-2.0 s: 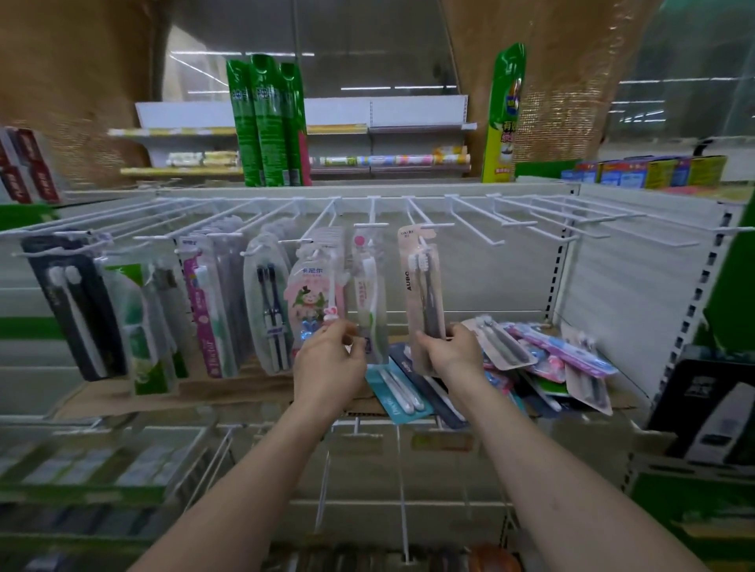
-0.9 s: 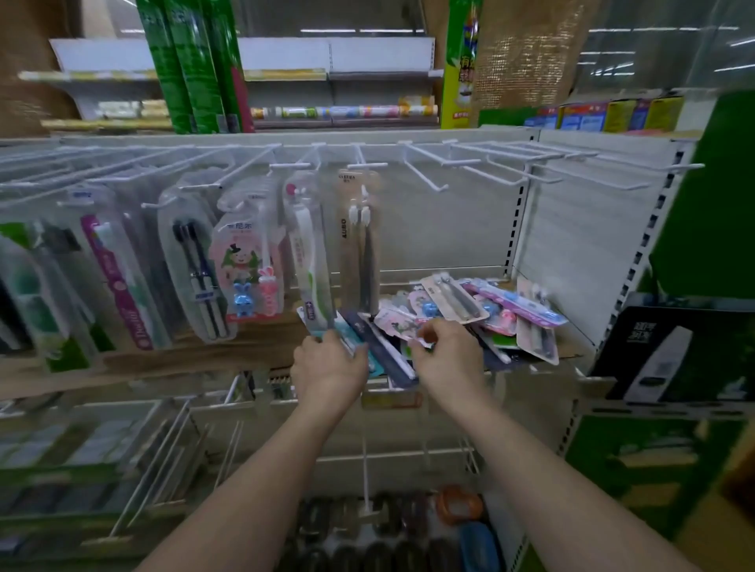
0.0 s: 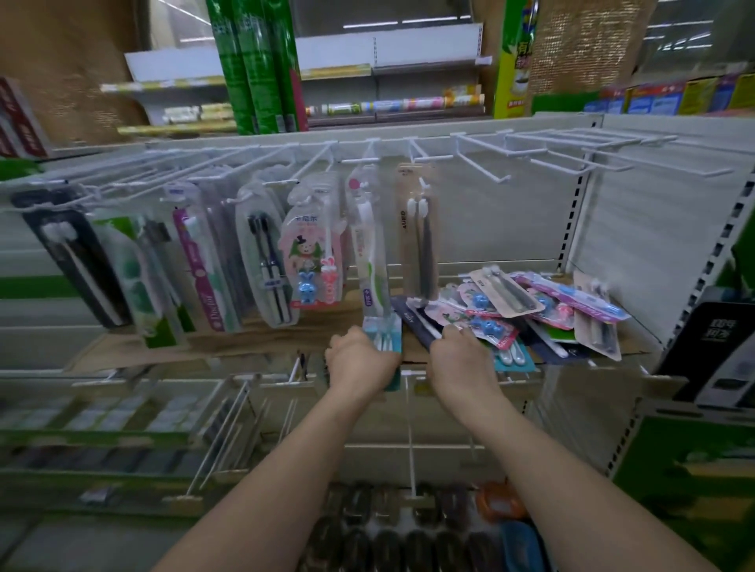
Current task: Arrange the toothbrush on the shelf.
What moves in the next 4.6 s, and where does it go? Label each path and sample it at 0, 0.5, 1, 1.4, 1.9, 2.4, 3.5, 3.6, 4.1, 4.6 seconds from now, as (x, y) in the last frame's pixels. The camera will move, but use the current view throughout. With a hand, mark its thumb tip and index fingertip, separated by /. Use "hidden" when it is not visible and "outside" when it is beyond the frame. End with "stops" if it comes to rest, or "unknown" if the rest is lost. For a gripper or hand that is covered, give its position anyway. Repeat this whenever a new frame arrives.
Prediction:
teal and white twin toothbrush pack: (383, 344) (351, 362) (321, 381) (283, 393) (273, 414) (199, 405) outside outside outside outside
dark navy twin toothbrush pack: (421, 327) (393, 355) (377, 369) (344, 401) (317, 442) (257, 427) outside outside outside (20, 275)
left hand: (395, 356)/(366, 341) (374, 383)/(339, 363) (345, 394)/(320, 383) (312, 415)/(292, 395) (291, 418)/(287, 417) (220, 433)/(200, 410) outside outside outside outside
right hand: (442, 357)/(441, 345) (392, 375)/(411, 365) (369, 398)/(400, 366) (324, 429)/(365, 403) (313, 455)/(343, 438) (252, 450)/(278, 419) (13, 389)/(21, 382) outside/(2, 369) outside (48, 279)/(62, 298)

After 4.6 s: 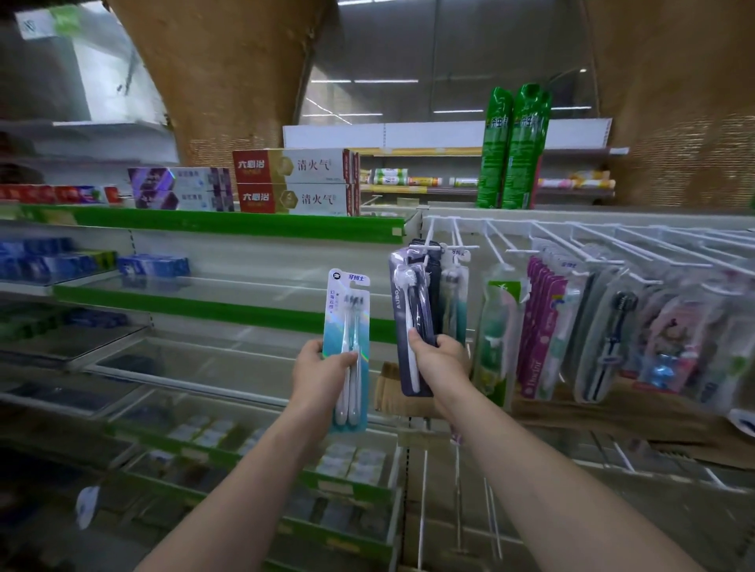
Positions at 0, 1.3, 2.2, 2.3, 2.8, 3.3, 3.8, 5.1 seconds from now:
teal and white twin toothbrush pack: (347, 348) (346, 351) (397, 357) (416, 362) (449, 350) (451, 334) (455, 323) (447, 320)
dark navy twin toothbrush pack: (414, 322) (416, 334) (412, 302) stops
left hand: (353, 349)/(340, 342) (350, 352)/(339, 344) (401, 373)/(394, 356) (417, 381)/(411, 361) (453, 358)/(444, 343) (452, 342)/(444, 328) (457, 333)/(448, 330) (448, 396)/(428, 365)
right hand: (409, 326)/(411, 344) (446, 333)/(440, 338) (441, 338)/(442, 345) (454, 339)/(453, 346) (491, 351)/(487, 360) (496, 345)/(489, 354) (488, 340)/(486, 350) (481, 417)/(491, 405)

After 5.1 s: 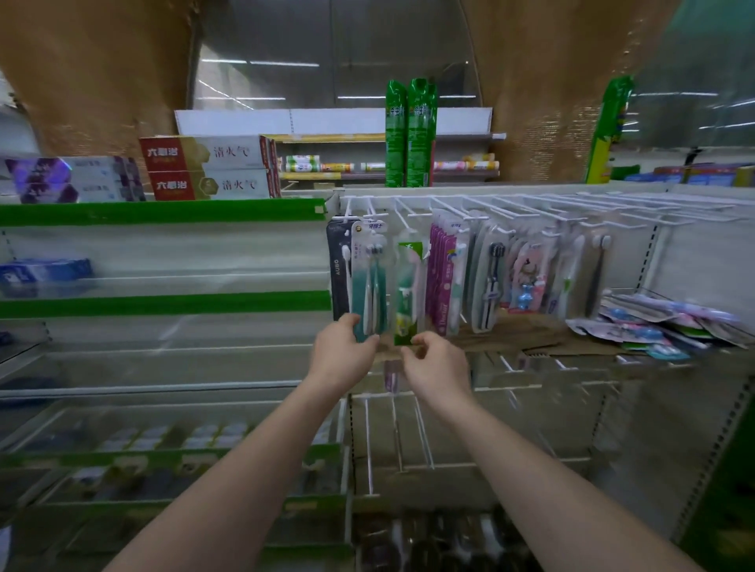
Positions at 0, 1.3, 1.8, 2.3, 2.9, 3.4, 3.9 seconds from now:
beige twin toothbrush pack: (646, 310) (646, 310) (646, 310) (658, 303) (639, 295) (652, 285) (673, 280)
purple and white toothbrush pack: (684, 310) (684, 310) (684, 310) (670, 304) (654, 308) (668, 298) (662, 292)
left hand: (377, 333)/(359, 315) (657, 369)/(631, 350) (654, 339)/(637, 321) (664, 312)/(648, 304) (667, 301)/(627, 307) (662, 301)/(633, 287) (685, 298)/(655, 282)
right hand: (403, 344)/(410, 336) (675, 385)/(668, 373) (671, 353)/(669, 346) (693, 305)/(691, 308) (687, 310)/(687, 305) (698, 295)/(700, 306) (695, 294)/(691, 287)

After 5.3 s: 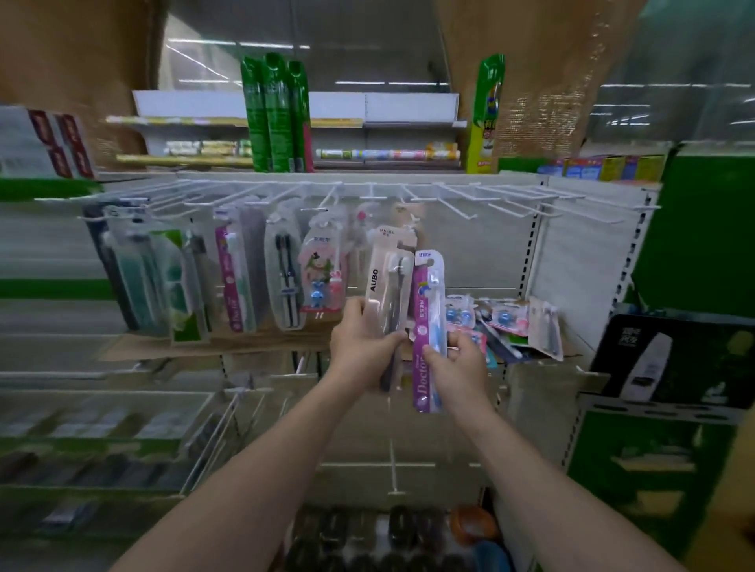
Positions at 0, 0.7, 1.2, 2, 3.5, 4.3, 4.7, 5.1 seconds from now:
beige twin toothbrush pack: (387, 304) (408, 276) (404, 266) stops
purple and white toothbrush pack: (429, 330) (447, 311) (446, 300) (405, 329) (227, 280) (237, 271) stops
left hand: (408, 330)/(379, 312) (423, 295)/(403, 276) (419, 285)/(399, 277) (367, 325)/(357, 314) (211, 315)/(202, 305) (210, 311)/(209, 307) (206, 320)/(204, 319) (223, 348)/(223, 343)
right hand: (423, 343)/(431, 338) (442, 320)/(449, 316) (442, 310)/(447, 306) (400, 341)/(408, 336) (228, 291)/(235, 288) (236, 289)/(246, 295) (230, 319)/(256, 313) (242, 355)/(271, 338)

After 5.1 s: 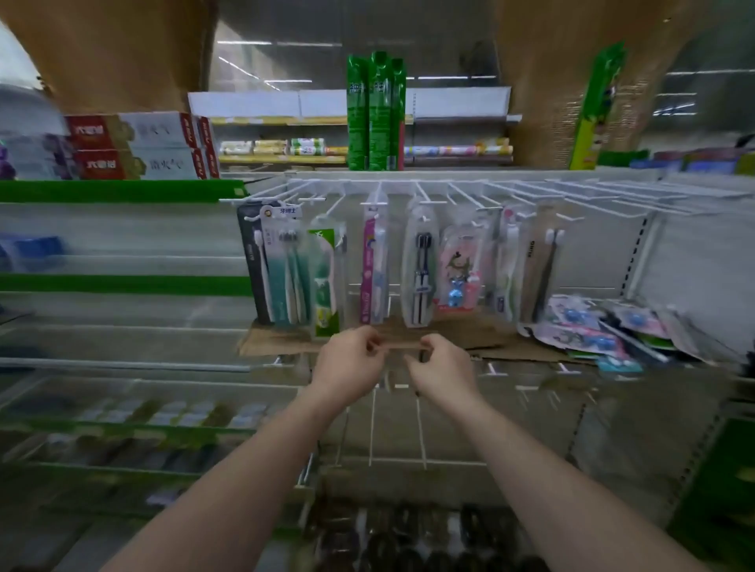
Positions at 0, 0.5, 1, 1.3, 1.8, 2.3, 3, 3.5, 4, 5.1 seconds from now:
beige twin toothbrush pack: (684, 333) (684, 333) (684, 333) (684, 333) (682, 318) (673, 322) (655, 316) (659, 328) (645, 329) (584, 310)
pink cartoon children's toothbrush pack: (574, 339) (574, 339) (574, 339) (574, 339) (584, 341) (573, 340) (550, 352) (563, 353) (580, 352) (513, 345)
left hand: (387, 346)/(382, 342) (462, 380)/(457, 369) (546, 356)/(539, 345) (591, 344)/(581, 335) (616, 329)/(599, 321) (635, 345)/(582, 329) (607, 348)/(560, 329) (611, 360)/(557, 337) (626, 374)/(575, 327) (532, 340)/(499, 295)
right hand: (404, 353)/(422, 337) (499, 408)/(509, 391) (583, 384)/(588, 374) (623, 360)/(626, 344) (673, 331)/(677, 326) (675, 327)/(685, 330) (671, 334)/(677, 322) (671, 337)/(682, 317) (651, 350)/(664, 326) (581, 343)/(603, 319)

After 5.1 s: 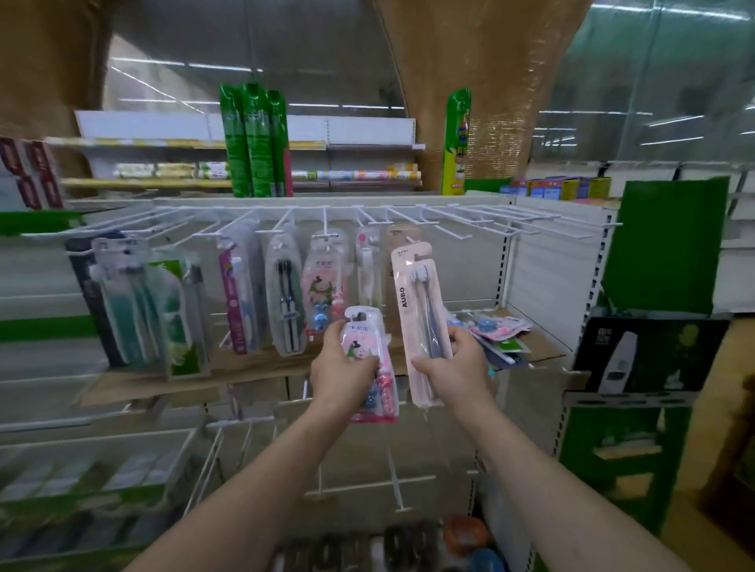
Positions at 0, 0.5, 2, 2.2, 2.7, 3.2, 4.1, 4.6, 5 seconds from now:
beige twin toothbrush pack: (423, 324) (418, 300) (404, 282) stops
pink cartoon children's toothbrush pack: (368, 363) (363, 336) (329, 320) (331, 304) (329, 291) (332, 285) (322, 293) stops
left hand: (373, 358)/(346, 316) (365, 334)/(345, 295) (333, 320)/(314, 277) (334, 304)/(312, 263) (333, 295)/(313, 257) (334, 293)/(305, 257) (366, 379)/(350, 361) (437, 368)/(424, 353) (483, 339)/(470, 325)
right hand: (412, 357)/(429, 333) (409, 326)/(421, 311) (379, 339)/(402, 329) (375, 332)/(394, 324) (375, 312)/(392, 309) (382, 317)/(396, 315) (420, 390)/(434, 380) (485, 369)/(495, 363) (521, 338)/(526, 337)

